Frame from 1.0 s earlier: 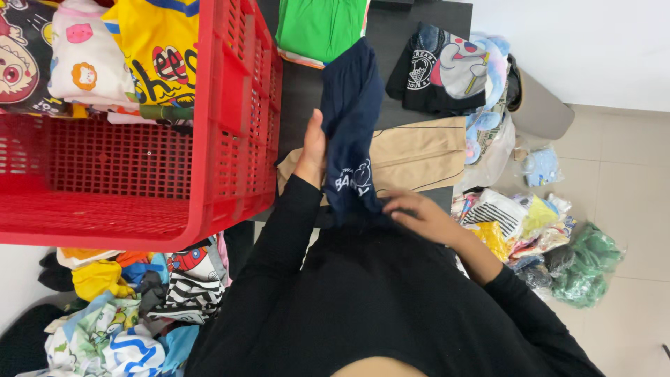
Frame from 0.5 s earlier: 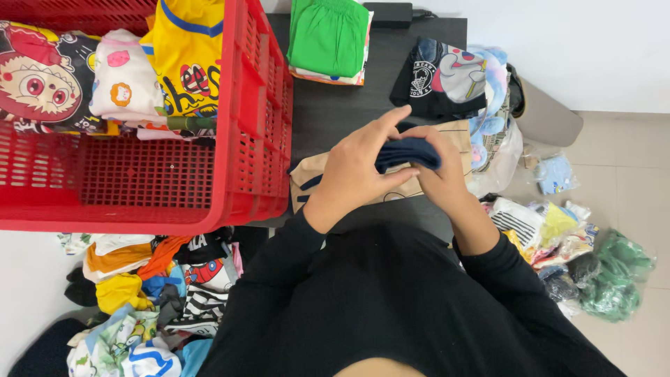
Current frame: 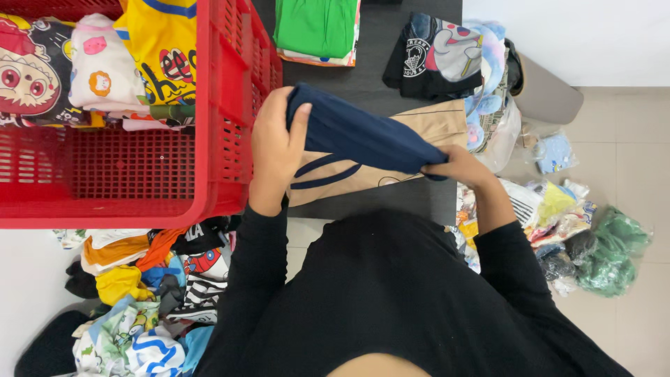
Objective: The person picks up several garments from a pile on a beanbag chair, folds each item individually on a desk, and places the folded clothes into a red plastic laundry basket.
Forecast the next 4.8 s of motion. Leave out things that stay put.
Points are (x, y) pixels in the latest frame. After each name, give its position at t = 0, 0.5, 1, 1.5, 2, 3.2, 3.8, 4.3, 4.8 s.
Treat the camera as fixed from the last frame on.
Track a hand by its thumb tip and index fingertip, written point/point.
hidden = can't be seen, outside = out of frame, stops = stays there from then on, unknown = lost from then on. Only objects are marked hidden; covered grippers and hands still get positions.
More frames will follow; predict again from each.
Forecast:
navy blue shorts: (364, 134) (367, 152) (373, 148) (416, 126) (413, 139) (376, 115) hidden hidden hidden
beige BABY shirt: (372, 176) (372, 176) (372, 176) (409, 142) (409, 140) (387, 142) outside (321, 7) (321, 7)
black cartoon-print shirt set: (435, 58) (435, 58) (435, 58) (435, 58) (435, 58) (435, 58) (435, 58) (452, 58) (413, 124)
left hand: (308, 105)/(298, 92) (301, 163)/(290, 156) (322, 174)/(302, 165) (385, 155)/(361, 132) (364, 161)/(357, 155) (374, 136)/(374, 130) (325, 9)/(328, 10) (347, 54)/(323, 52) (386, 106)/(377, 103)
right hand: (426, 171)/(422, 161) (427, 127)/(432, 118) (381, 178)/(380, 151) (428, 135)/(416, 137) (385, 173)/(380, 157) (416, 146)/(420, 139) (431, 144)/(424, 141) (491, 69)/(500, 73) (442, 142)/(442, 136)

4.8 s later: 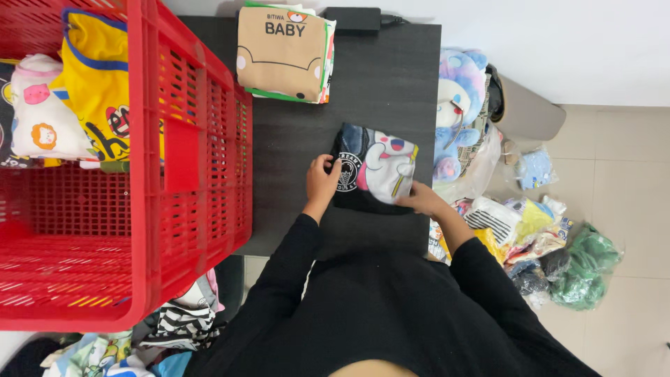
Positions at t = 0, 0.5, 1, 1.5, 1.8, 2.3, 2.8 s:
black cartoon-print shirt set: (375, 168) (367, 177) (361, 181) (323, 214) (328, 229) (306, 77) (281, 32)
left hand: (340, 162)/(331, 157) (331, 177)/(323, 164) (329, 199)/(323, 187) (297, 212)/(307, 205) (298, 214)/(314, 209) (274, 181)/(287, 170) (268, 194)/(276, 185)
right hand: (399, 197)/(401, 188) (387, 203)/(392, 209) (376, 210)/(389, 194) (351, 232)/(359, 219) (361, 221)/(350, 197) (316, 79)/(314, 63) (277, 23)/outside

